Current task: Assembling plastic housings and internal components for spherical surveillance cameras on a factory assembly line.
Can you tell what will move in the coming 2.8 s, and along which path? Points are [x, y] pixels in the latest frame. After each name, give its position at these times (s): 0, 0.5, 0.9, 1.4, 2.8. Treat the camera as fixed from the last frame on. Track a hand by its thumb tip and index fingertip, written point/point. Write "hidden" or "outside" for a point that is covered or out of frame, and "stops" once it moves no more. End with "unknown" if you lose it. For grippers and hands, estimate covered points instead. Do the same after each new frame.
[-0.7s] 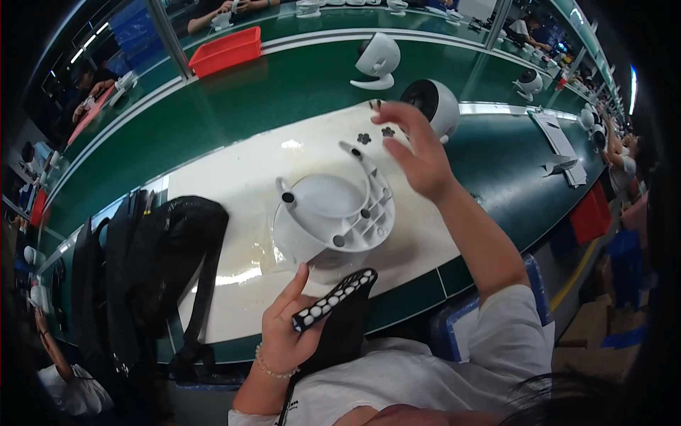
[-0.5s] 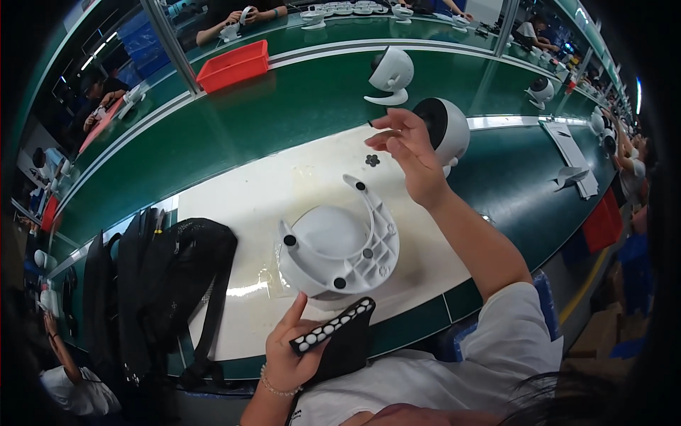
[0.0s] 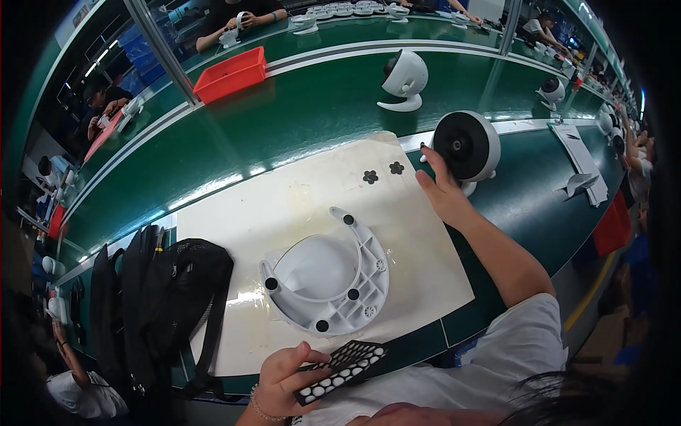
white camera housing with ribbed crescent base: [326, 277] [323, 278] [323, 294] [321, 287] [330, 279]
black perforated sheet of adhesive pads: [340, 371] [355, 354] [355, 360] [344, 355] [344, 352]
white spherical camera with black face: [466, 147] [505, 137] stops
white spherical camera with black face: [404, 75] [404, 75] [425, 72] [447, 137] [430, 182]
small round black rubber pad: [422, 146] [460, 134] hidden hidden [396, 295]
left hand: [325, 378]/[323, 368] [321, 371]/[332, 357] [328, 367]/[310, 314] [326, 359]/[322, 352] [330, 358]/[326, 349]
right hand: [420, 175]/[423, 152] [450, 160]/[460, 135] [399, 107]/[399, 85] [430, 189]/[425, 158] [395, 318]/[392, 303]

